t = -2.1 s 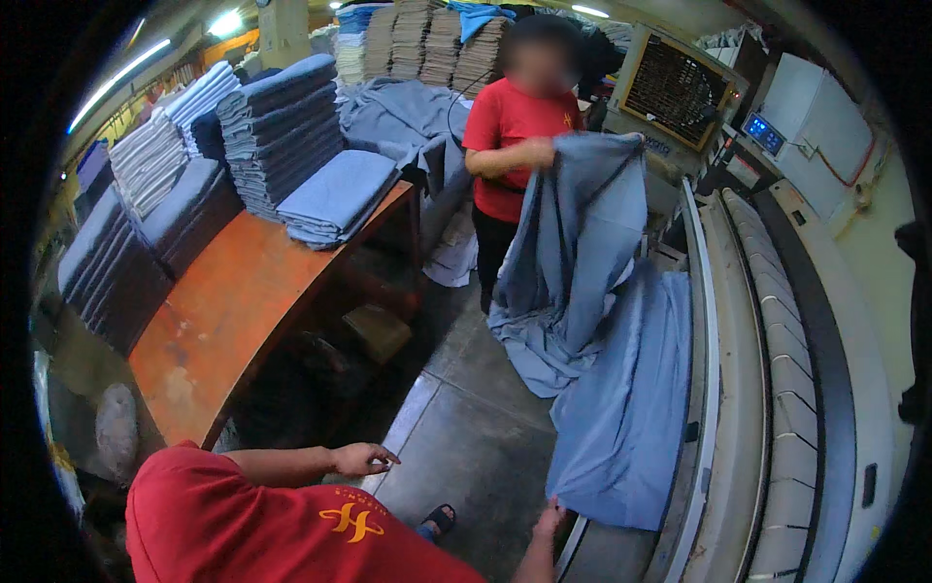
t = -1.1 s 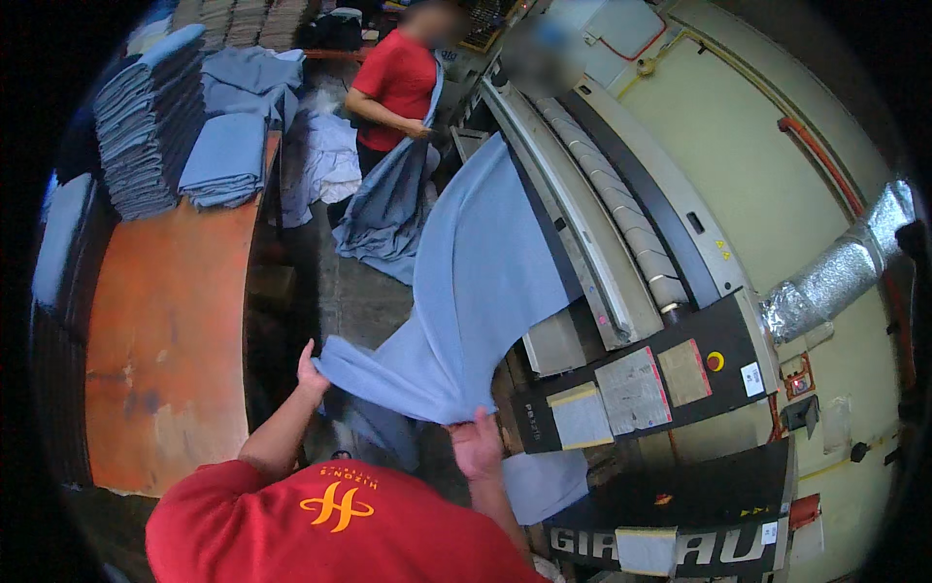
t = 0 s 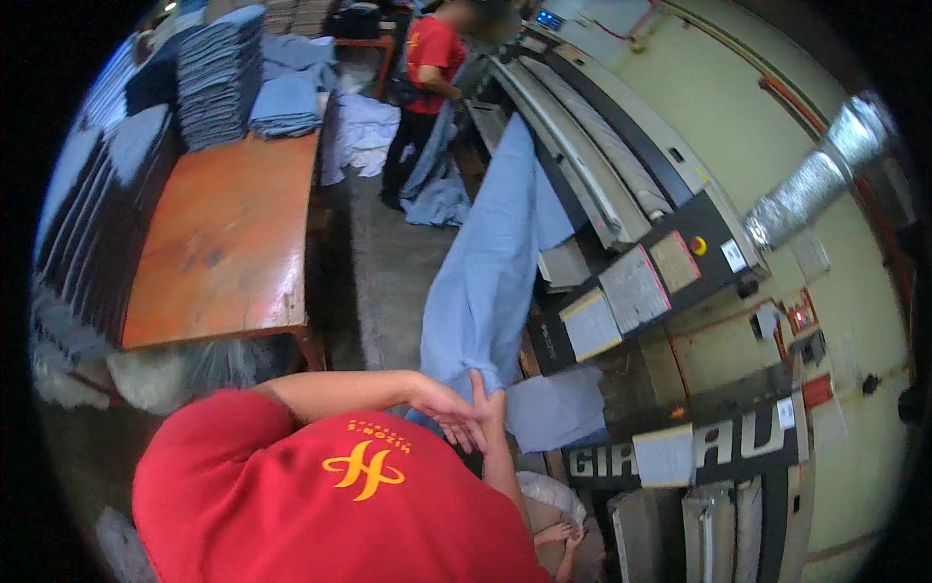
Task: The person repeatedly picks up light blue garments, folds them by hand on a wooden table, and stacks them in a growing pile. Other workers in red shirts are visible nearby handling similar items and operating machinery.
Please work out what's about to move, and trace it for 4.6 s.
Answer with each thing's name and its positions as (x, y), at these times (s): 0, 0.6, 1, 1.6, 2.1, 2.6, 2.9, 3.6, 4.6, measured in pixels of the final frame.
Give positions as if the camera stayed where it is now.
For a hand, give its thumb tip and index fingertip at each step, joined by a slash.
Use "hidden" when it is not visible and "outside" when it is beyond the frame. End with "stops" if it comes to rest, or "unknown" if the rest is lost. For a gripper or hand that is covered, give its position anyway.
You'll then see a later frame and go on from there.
light blue tablecloth: (488, 262) (484, 253) (470, 299) (495, 291) (478, 285) (485, 253) (485, 271) (472, 418) (483, 388)
left hand: (484, 417)/(486, 448) (421, 344)/(446, 378) (366, 274)/(379, 275) (429, 394)/(446, 388) (395, 427)/(417, 432) (431, 363)/(461, 358) (457, 343)/(475, 340) (480, 327)/(481, 324) (479, 357)/(491, 355)
right hand: (471, 376)/(470, 380) (430, 360)/(433, 351) (547, 458)/(553, 442) (501, 405)/(479, 389) (489, 377)/(480, 371) (435, 384)/(441, 385) (461, 397)/(465, 396) (531, 498)/(538, 496) outside

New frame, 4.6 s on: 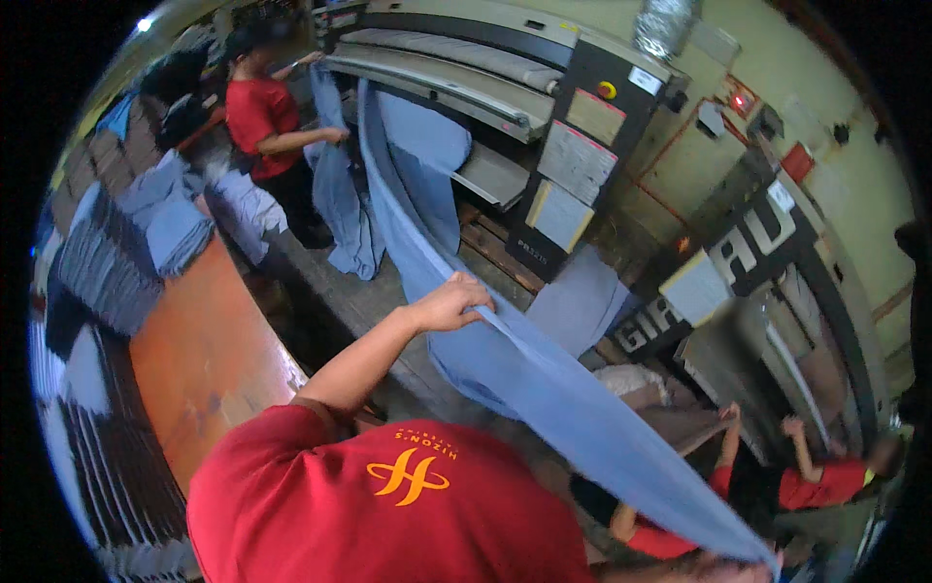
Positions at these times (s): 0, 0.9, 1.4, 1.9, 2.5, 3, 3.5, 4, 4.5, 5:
light blue tablecloth: (495, 350) (442, 324) (383, 277) (409, 280) (464, 346) (523, 427) (434, 438) (378, 469) outside (339, 546)
left hand: (476, 319)/(485, 311) (436, 263)/(441, 250) (448, 317)/(455, 303) (511, 376)/(517, 361) (512, 368)/(508, 362) (549, 387)/(544, 377) (429, 477)/(432, 463) (351, 549)/(348, 545) (311, 545)/(307, 536) (314, 575)/(308, 572)
right hand: (763, 544)/(771, 531) (534, 406)/(533, 389) (492, 397)/(466, 375) (514, 380)/(514, 365) (699, 402)/(712, 387) (558, 387)/(562, 377) (357, 335)/(364, 305) (304, 47)/(330, 51) (317, 546)/(308, 530) (308, 470)/(311, 463)

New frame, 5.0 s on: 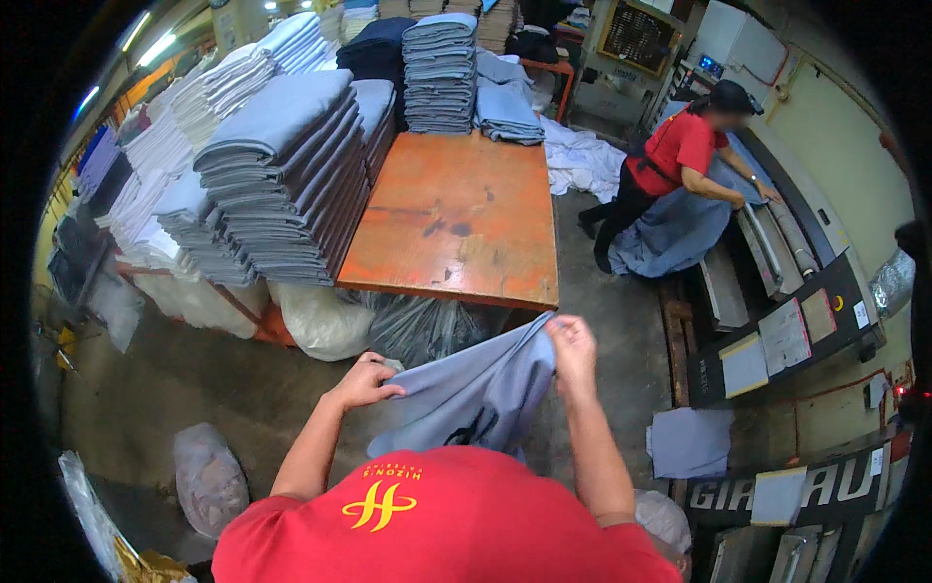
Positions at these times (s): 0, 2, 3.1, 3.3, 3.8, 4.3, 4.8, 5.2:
light blue tablecloth: (473, 394) (561, 420) (498, 344) (468, 350) (332, 350) (368, 361) (418, 367) (491, 322)
left hand: (401, 393)/(394, 387) (505, 388)/(508, 382) (427, 43)/(434, 38) (357, 10)/outside unknown
right hand: (546, 324)/(551, 323) (509, 384)/(517, 378) (508, 400)/(509, 388) (513, 394)/(512, 375) (465, 386)/(454, 371) (501, 350)/(507, 343) (531, 264)/(518, 263) (513, 118)/(513, 122)

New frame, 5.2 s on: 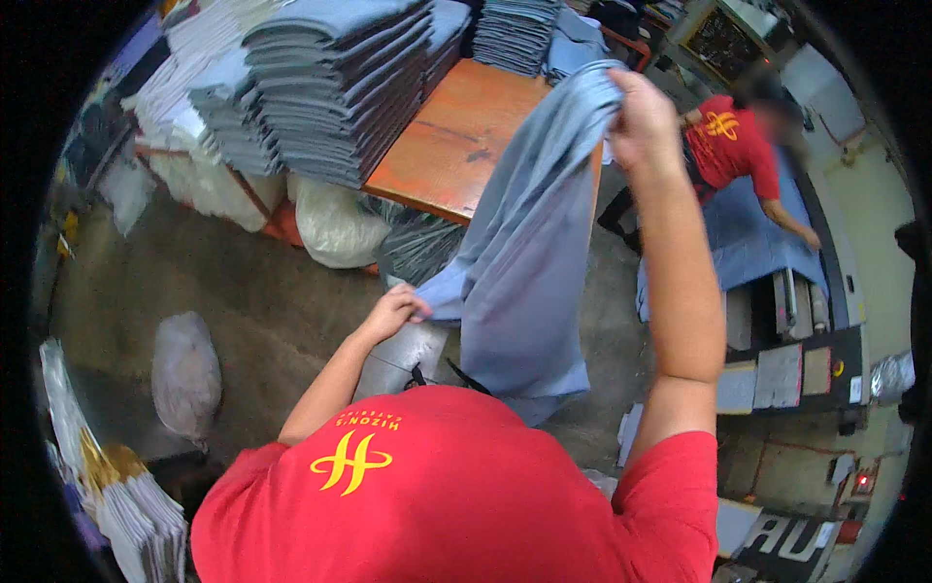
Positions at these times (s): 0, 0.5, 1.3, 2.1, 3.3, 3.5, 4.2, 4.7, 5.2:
light blue tablecloth: (524, 262) (583, 207) (576, 313) (576, 294) (498, 289) (512, 258) (570, 306) (588, 261) (587, 177)
left hand: (416, 307)/(425, 311) (505, 235)/(507, 220) (396, 318)/(414, 301) (392, 256)/(396, 246) (461, 111)/(471, 102) (541, 132)/(548, 120) (627, 226)/(643, 217) (580, 101)/(584, 94) outside
right hand: (610, 69)/(609, 72) (745, 79)/(725, 71) (801, 259)/(800, 263) (813, 218)/(813, 221) (617, 143)/(601, 129) (562, 91)/(549, 84) (610, 259)/(625, 273) (629, 382)/(655, 361) (744, 211)/(762, 203)

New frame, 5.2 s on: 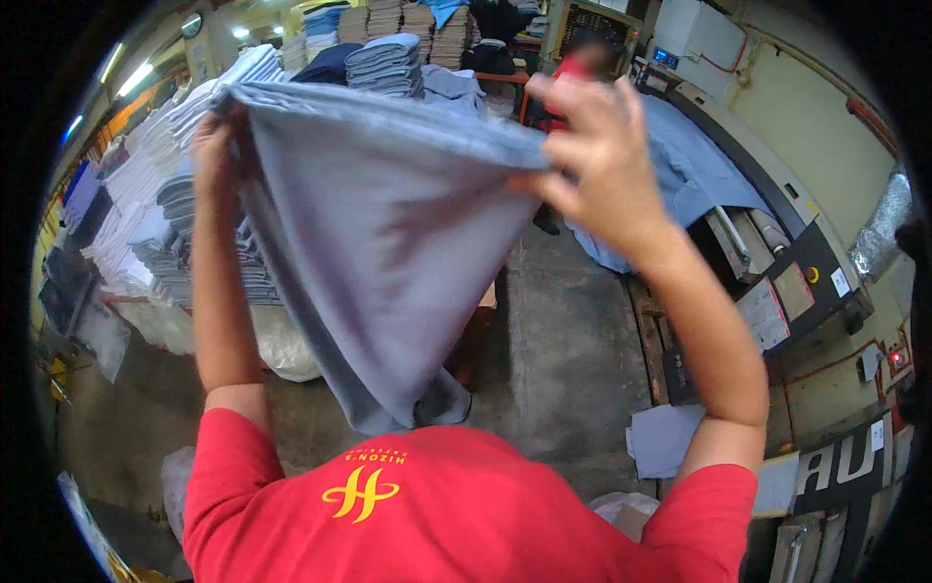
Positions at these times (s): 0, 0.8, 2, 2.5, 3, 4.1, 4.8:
light blue tablecloth: (382, 233) (389, 216) (429, 178) (428, 220) (424, 233) (409, 144) (424, 52)
left hand: (232, 112)/(236, 99) (200, 36)/(207, 26) (384, 67)/(382, 69) (379, 270)/(369, 251) (361, 285)/(356, 290) (289, 58)/(296, 57) outside

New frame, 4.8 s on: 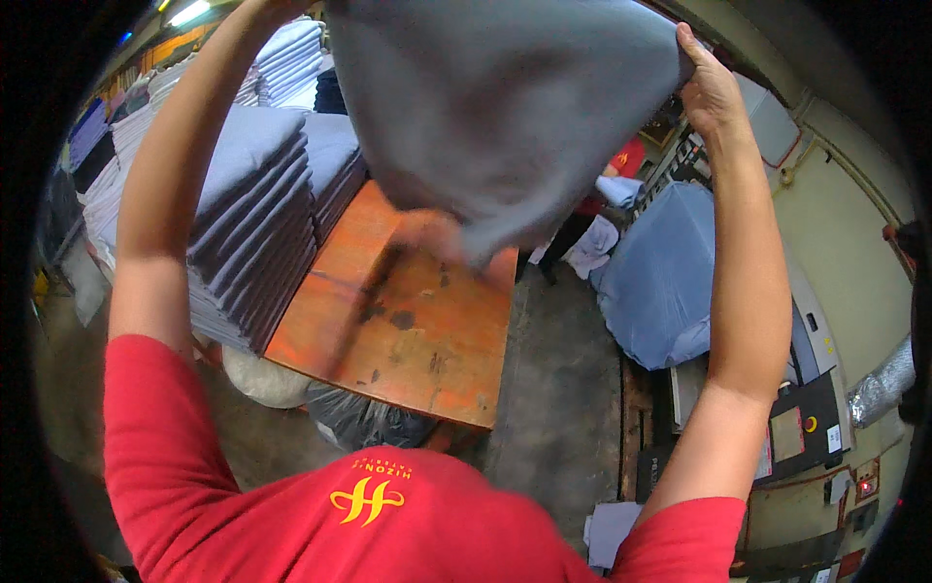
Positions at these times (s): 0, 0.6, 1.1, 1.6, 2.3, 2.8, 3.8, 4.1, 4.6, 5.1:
light blue tablecloth: (495, 109) (414, 318) (424, 322) (416, 317) (401, 310) (403, 305) (397, 312) (403, 344) (407, 340) (407, 347)
left hand: outside (332, 409)/(322, 404) (353, 344)/(339, 345) (361, 285)/(353, 288) (348, 268)/(332, 264) (354, 205)/(351, 215) (306, 347)/(309, 349) (298, 319)/(302, 317) (346, 309)/(338, 303) (347, 318)/(336, 323)
right hand: (680, 28)/(659, 36) (471, 413)/(480, 416) (486, 388)/(493, 390) (477, 332)/(490, 334) (462, 292)/(475, 295) (476, 223)/(473, 230) (460, 382)/(466, 375) (490, 385)/(501, 365) (466, 364)/(472, 368) (468, 380)/(481, 383)

